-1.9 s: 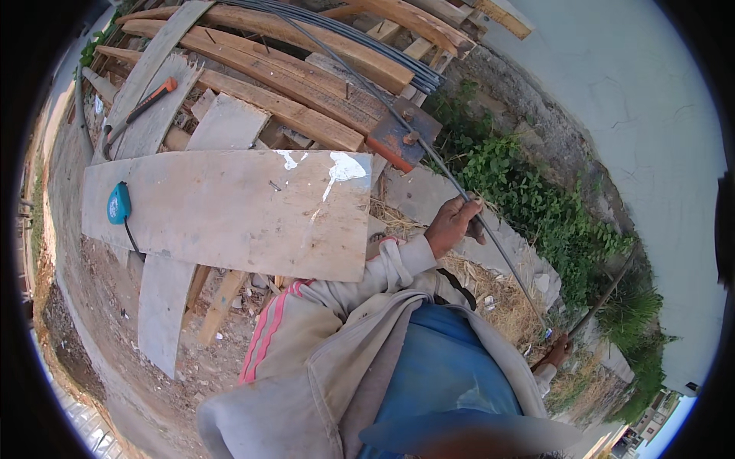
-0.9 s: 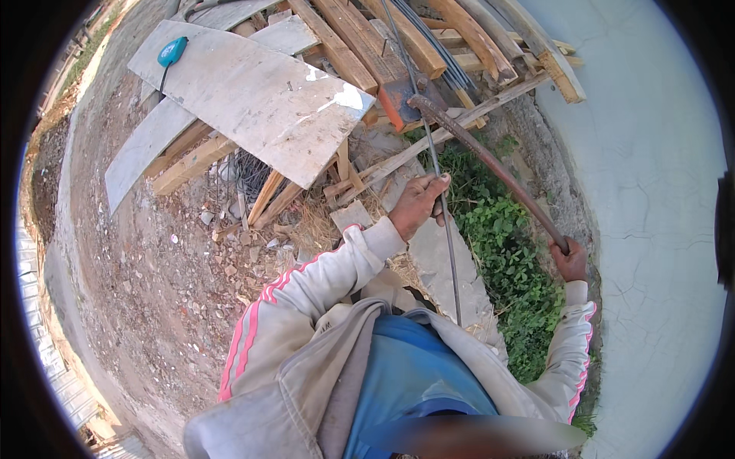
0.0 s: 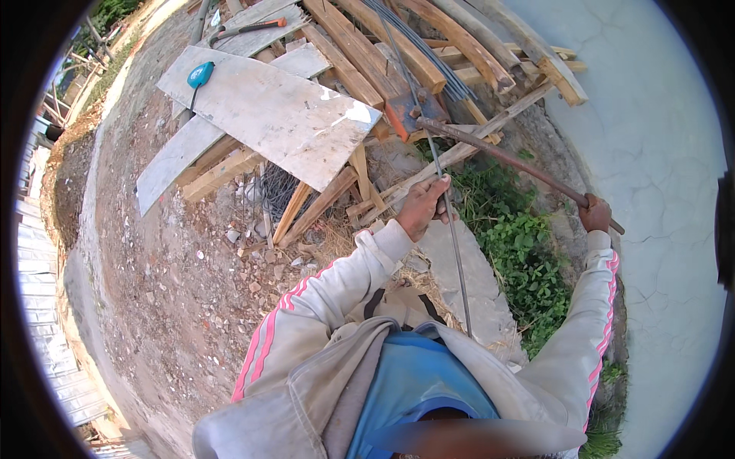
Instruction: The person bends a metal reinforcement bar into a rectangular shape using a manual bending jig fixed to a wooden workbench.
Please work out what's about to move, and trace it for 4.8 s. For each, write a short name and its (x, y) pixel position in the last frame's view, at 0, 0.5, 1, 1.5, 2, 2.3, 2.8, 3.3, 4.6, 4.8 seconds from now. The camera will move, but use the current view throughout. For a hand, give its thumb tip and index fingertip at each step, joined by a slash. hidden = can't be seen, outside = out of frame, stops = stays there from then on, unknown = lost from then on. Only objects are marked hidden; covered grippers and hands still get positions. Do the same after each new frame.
thin steel reinforcement bar: (416, 101) (419, 120) (354, 196) (367, 169) (393, 156) (382, 159) (339, 142) (361, 123) (316, 110) (323, 108)
rusty rebar bending lever: (523, 168) (526, 157) (512, 195) (479, 237) (472, 235) (475, 248) (433, 257) (402, 259) (420, 247) (427, 254)
left hand: (445, 178)/(447, 193) (460, 354)/(464, 357) (314, 328)/(323, 336) (248, 272)/(248, 264) (248, 271)/(245, 265) (239, 251)/(236, 246) (225, 179)/(226, 172) (225, 152)/(226, 145) (232, 176)/(236, 169) (229, 177)/(232, 171)
right hand: (579, 202)/(583, 199) (575, 198)/(580, 197) (541, 274)/(552, 276) (492, 323)/(504, 324) (488, 320)/(497, 322) (485, 325)/(493, 336) (422, 345)/(433, 359) (375, 345)/(385, 357) (373, 354)/(383, 371) (382, 355)/(389, 370)

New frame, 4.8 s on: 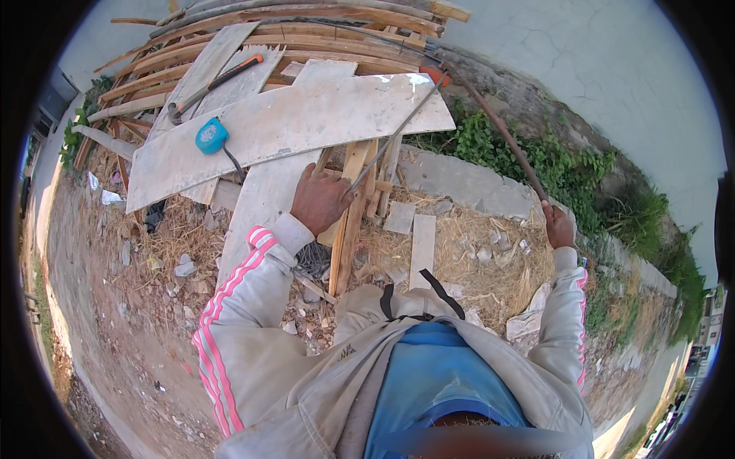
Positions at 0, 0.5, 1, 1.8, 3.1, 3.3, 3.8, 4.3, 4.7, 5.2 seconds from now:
thin steel reinforcement bar: (442, 65) (446, 70) (437, 74) (449, 65) hidden outside (436, 45) (432, 47) (430, 50) (429, 55)
rusty rebar bending lever: (505, 135) (502, 140) (498, 150) (504, 148) (522, 21) (519, 56) (516, 83) (524, 81) (524, 84) (524, 87)
left hand: (349, 193)/(340, 191) (336, 182)/(330, 179) (322, 164)/(319, 159) (324, 184)/(321, 174) (293, 176)/(288, 197) (347, 193)/(341, 208) (347, 192)/(341, 202) (349, 178)/(341, 187) (361, 188)/(356, 194) (355, 185)/(349, 193)
right hand: (545, 202)/(549, 216) (536, 202)/(541, 219) (522, 202)/(529, 217) (524, 218)/(531, 231) (517, 43)/(508, 39) (517, 82)/(513, 87) (530, 120)/(532, 121) (536, 121)/(540, 126) (537, 122)/(541, 130) (537, 127)/(544, 136)

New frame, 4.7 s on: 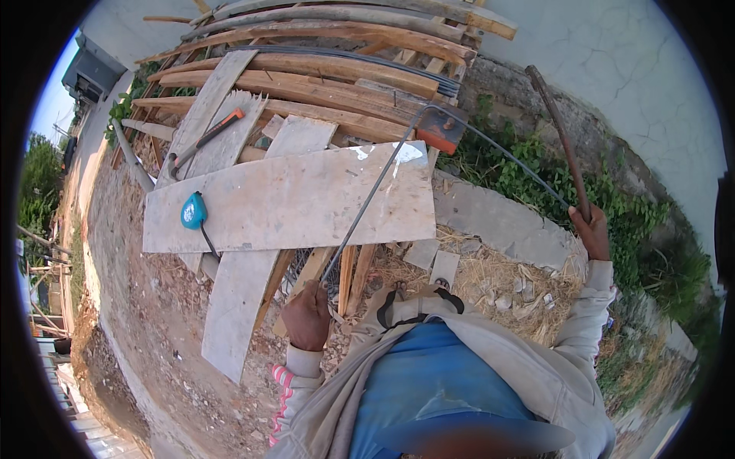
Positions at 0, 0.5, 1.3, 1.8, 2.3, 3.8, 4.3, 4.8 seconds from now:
thin steel reinforcement bar: (431, 106) (429, 111) (428, 109) (431, 99) (411, 98) stops
rusty rebar bending lever: (568, 149) (567, 154) (569, 159) (549, 153) (546, 145) (511, 141) (521, 131) (526, 133)
left hand: (322, 287)/(316, 291) (316, 283)/(309, 289) (288, 252)/(278, 253) (285, 235)/(275, 232) (389, 110)/(379, 103) (387, 116)/(381, 110) stops
right hand: (572, 209)/(576, 217) (569, 218)/(576, 228) (569, 223)/(574, 233) (548, 208)/(554, 216) (542, 200)/(549, 208) (551, 145)/(557, 142) (548, 127)/(548, 122) (581, 124)/(584, 119)

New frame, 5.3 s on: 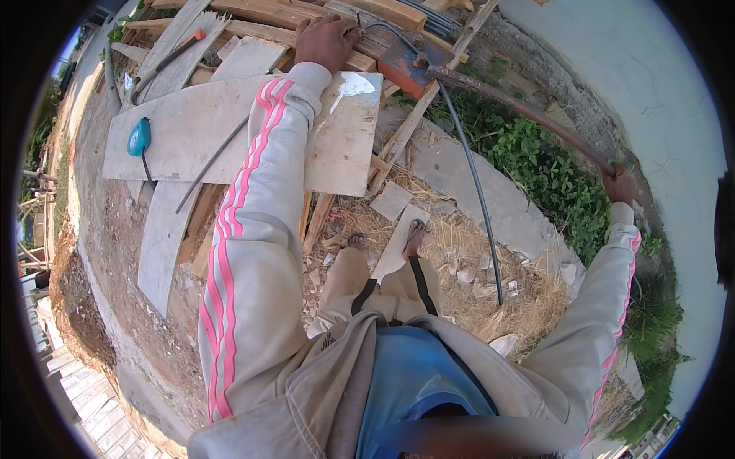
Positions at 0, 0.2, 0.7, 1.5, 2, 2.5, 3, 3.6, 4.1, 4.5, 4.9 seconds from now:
thin steel reinforcement bar: (379, 24) (380, 23) (377, 27) (367, 27) (361, 29) (313, 44) (327, 40) (351, 28) (340, 38) (323, 42) (325, 35)
rusty rebar bending lever: (537, 118) (546, 137) (549, 188) (538, 194) (534, 200) (547, 204) (496, 239) (495, 251) (476, 268) (467, 275) (464, 264)
left hand: (356, 31)/(350, 24) (362, 29)/(355, 20) (376, 38)/(371, 18) (382, 155)/(395, 127) (383, 157)/(393, 137) (356, 255)/(382, 201) (285, 202)/(289, 140) (292, 208)/(295, 145) (284, 185)/(291, 147) (284, 177)/(286, 159) (279, 179)/(278, 161)
right hand: (604, 167)/(610, 165) (603, 206)/(610, 205) (569, 272)/(576, 282) (553, 276)/(559, 285) (547, 280)/(553, 288) (562, 291)/(568, 299) (483, 321)/(493, 340) (485, 322)/(499, 334) (469, 325)/(480, 338) (454, 325)/(469, 341) (448, 331)/(459, 349)

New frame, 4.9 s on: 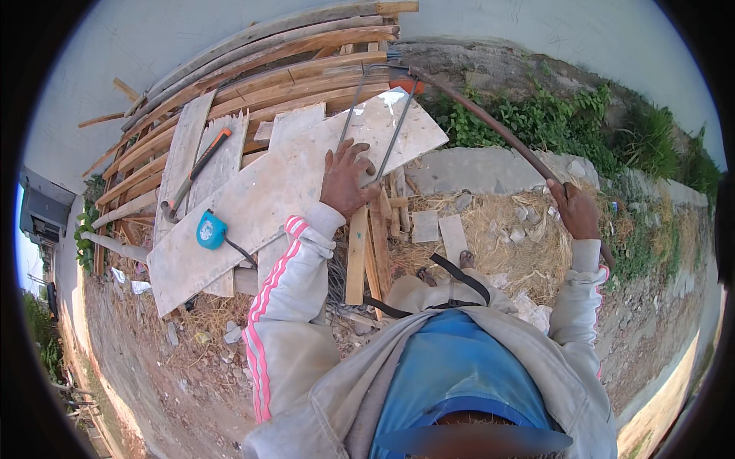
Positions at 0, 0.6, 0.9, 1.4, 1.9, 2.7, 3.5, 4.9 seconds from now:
thin steel reinforcement bar: (367, 68) (370, 62) (374, 60) outside outside (337, 60) (329, 399) (394, 75)
rusty rebar bending lever: (519, 147) (505, 133) (503, 119) (451, 57) (446, 9) (437, 29) (288, 129) (348, 167)
left hand: (376, 187)/(369, 174) (391, 200)/(379, 188) (403, 186)/(392, 184) (382, 129)/(380, 144) (442, 101)/(439, 101) (446, 86)/(450, 75) (252, 377)/(258, 366) outside
right hand: (550, 183)/(565, 200) (553, 191)/(565, 191) (547, 180)/(554, 184) (474, 125)/(477, 136) (448, 62)/(434, 59) (500, 93)/(492, 93) (360, 111)/(355, 107) outside

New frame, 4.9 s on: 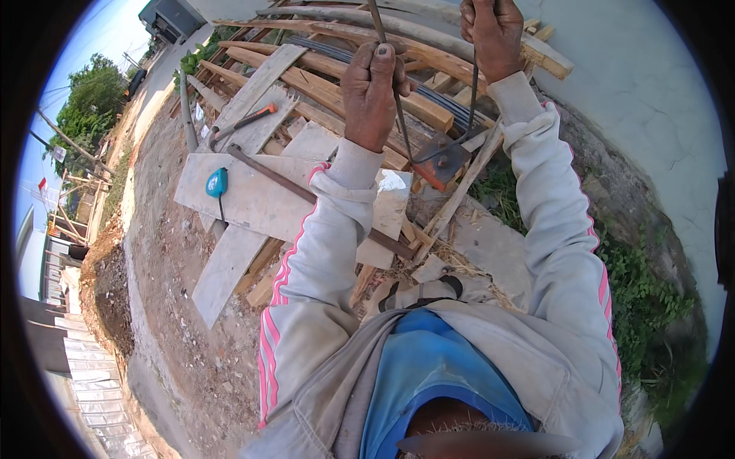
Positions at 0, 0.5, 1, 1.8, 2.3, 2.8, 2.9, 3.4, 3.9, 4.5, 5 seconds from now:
thin steel reinforcement bar: (411, 161) (425, 162) (426, 158) (427, 164) (390, 127) (309, 87) (293, 91) (367, 38) (367, 100) (367, 99) (366, 85)
left hand: (384, 48)/(403, 56) (313, 18)/(320, 12) (350, 24)/(335, 30) (358, 36)/(328, 33) (387, 94)/(395, 96) (363, 52)/(360, 62) (367, 57)/(358, 54) (332, 75)/(334, 81) (338, 122)/(334, 120) (344, 127)/(339, 124) (344, 104)/(341, 103)
right hand: outside outside outside outside outside outside (499, 32)/(487, 11) (519, 170)/(521, 173) (494, 201)/(497, 205) (519, 227)/(522, 223) (498, 212)/(503, 212)

